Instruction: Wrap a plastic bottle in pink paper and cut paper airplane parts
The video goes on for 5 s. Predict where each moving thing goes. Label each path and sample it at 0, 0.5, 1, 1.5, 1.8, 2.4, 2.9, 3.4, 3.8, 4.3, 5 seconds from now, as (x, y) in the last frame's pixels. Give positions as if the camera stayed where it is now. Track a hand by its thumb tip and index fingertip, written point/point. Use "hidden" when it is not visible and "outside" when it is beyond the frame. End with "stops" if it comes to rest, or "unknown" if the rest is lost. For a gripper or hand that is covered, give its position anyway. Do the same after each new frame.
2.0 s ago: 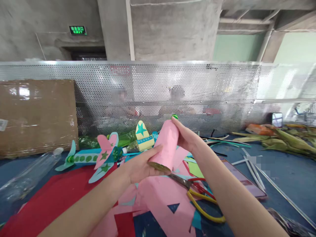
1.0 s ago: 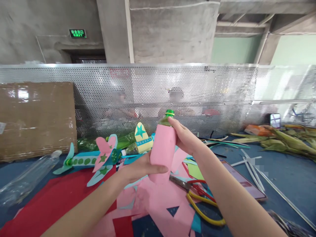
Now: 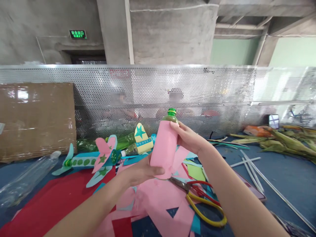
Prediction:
green bottle wrapped in pink paper: (165, 146) (162, 150) (158, 151) (162, 143) (166, 143) (170, 143) (169, 140) (170, 138) (168, 137) (164, 137) (163, 138)
left hand: (167, 172)/(171, 151) (165, 154)/(166, 145) (164, 170)/(162, 146) (162, 170)/(160, 142) (160, 163)/(163, 149) (156, 156)/(164, 156) (157, 155)/(162, 149) (155, 147)/(158, 146) (153, 145)/(157, 145) (149, 142)/(157, 146) (151, 149)/(158, 147)
right hand: (167, 123)/(166, 123) (160, 129)/(161, 125) (158, 145)/(152, 129) (164, 123)/(163, 122) (173, 118)/(174, 124) (178, 120)/(172, 126) (177, 117)/(175, 126) (177, 119)/(178, 124) (175, 121)/(177, 123) (171, 121)/(173, 122) (172, 120)/(173, 123)

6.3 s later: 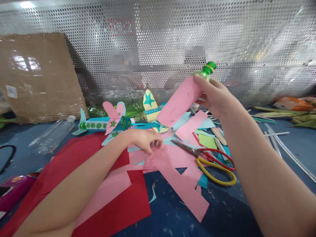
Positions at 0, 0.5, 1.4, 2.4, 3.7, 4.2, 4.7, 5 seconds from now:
green bottle wrapped in pink paper: (184, 99) (186, 97) (191, 93) (185, 97) (178, 106) (168, 112) (164, 129) (164, 129)
long pink paper strip: (180, 183) (192, 144) (171, 150) (176, 159) stops
left hand: (149, 153)/(157, 151) (158, 137)/(160, 136) (152, 139)/(141, 148) (155, 160)/(153, 156) unknown
right hand: (193, 75)/(192, 81) (196, 74)/(196, 80) (199, 74)/(200, 77) (193, 76)/(194, 79) (183, 84)/(184, 87) (176, 100)/(174, 104) (163, 148)/(162, 146) (166, 171)/(160, 160)

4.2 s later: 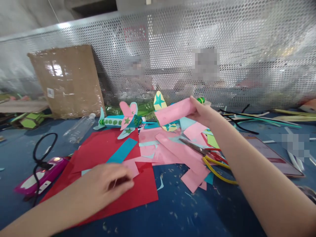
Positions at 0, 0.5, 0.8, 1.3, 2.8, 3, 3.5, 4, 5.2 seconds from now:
green bottle wrapped in pink paper: (177, 111) (173, 124) stops
red paper sheet: (128, 196) (128, 196) (128, 196) (128, 196) (128, 196) (128, 196) (128, 196) (128, 196) (127, 177)
pink sheet with blue scraps and red sheet backing: (162, 148) (162, 148) (162, 148) (156, 146) (162, 130) (162, 130) (160, 132) stops
left hand: (130, 187)/(129, 189) (148, 163)/(148, 162) (154, 195)/(159, 178) (155, 208)/(159, 184) (126, 202)/(136, 171) (103, 223)/(121, 177) (111, 194)/(120, 169) (114, 201)/(124, 189) (123, 184)/(128, 184)
right hand: (185, 100)/(183, 104) (171, 143)/(170, 141) (173, 163)/(168, 154) (176, 158)/(175, 161) (186, 139)/(185, 141) (186, 139)/(185, 141) (184, 141)/(184, 144) (183, 141)/(185, 144) (184, 142)/(183, 146)

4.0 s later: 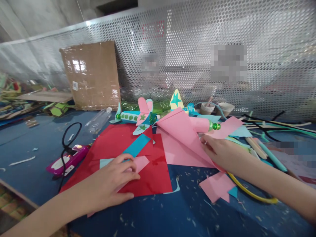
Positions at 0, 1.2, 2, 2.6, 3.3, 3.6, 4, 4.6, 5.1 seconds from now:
red paper sheet: (142, 181) (143, 171) (105, 112) (122, 80) (122, 109) stops
pink sheet with blue scraps and red sheet backing: (181, 130) (182, 130) (181, 130) (178, 131) (182, 129) (185, 128) (188, 125) (182, 135) (187, 126)
left hand: (130, 192)/(140, 183) (140, 178)/(144, 179) (97, 69)/(106, 75) (141, 97)/(142, 94) (165, 132)/(166, 127) (167, 131)/(171, 122) (167, 132)/(165, 134) (162, 133)/(162, 129) (150, 153)/(163, 147)
right hand: (202, 143)/(203, 146) (203, 144)/(202, 149) (203, 143)/(202, 149) (200, 144)/(199, 149) (203, 142)/(204, 149) (200, 142)/(206, 150) (202, 139)/(206, 147) (205, 160)/(202, 158) (215, 150)/(213, 153)

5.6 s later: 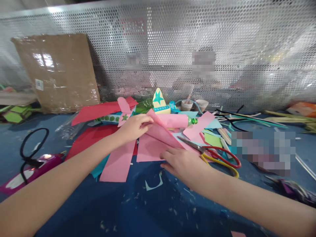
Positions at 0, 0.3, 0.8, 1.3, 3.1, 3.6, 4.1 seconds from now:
pink sheet with blue scraps and red sheet backing: (162, 132) (166, 128) (166, 128) (156, 118) (156, 179) hidden hidden
large plain pink paper sheet: (151, 151) (148, 150) (149, 146) (154, 133) hidden (162, 169) (165, 189)
left hand: (149, 125)/(153, 127) (156, 118)/(159, 119) (158, 117)/(161, 117) (157, 117)/(157, 118) (163, 141)/(163, 145) unknown
right hand: (163, 164)/(165, 163) (150, 160)/(155, 150) (167, 150)/(155, 145) (165, 147)/(162, 154) unknown

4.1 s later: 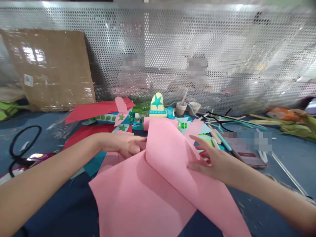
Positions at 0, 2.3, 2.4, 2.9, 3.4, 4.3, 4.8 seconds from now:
pink sheet with blue scraps and red sheet backing: hidden (149, 174) (149, 174) (144, 165) (139, 112) (120, 106) (118, 107)
large plain pink paper sheet: (160, 184) (187, 202) (186, 201) (186, 207) (191, 204) (186, 192) (170, 174)
right hand: (187, 163)/(190, 137) (204, 188)/(194, 191) (200, 184)/(193, 194) (197, 181)/(188, 188) (194, 176)/(189, 181) (192, 173)/(184, 179) (182, 144)/(174, 141)

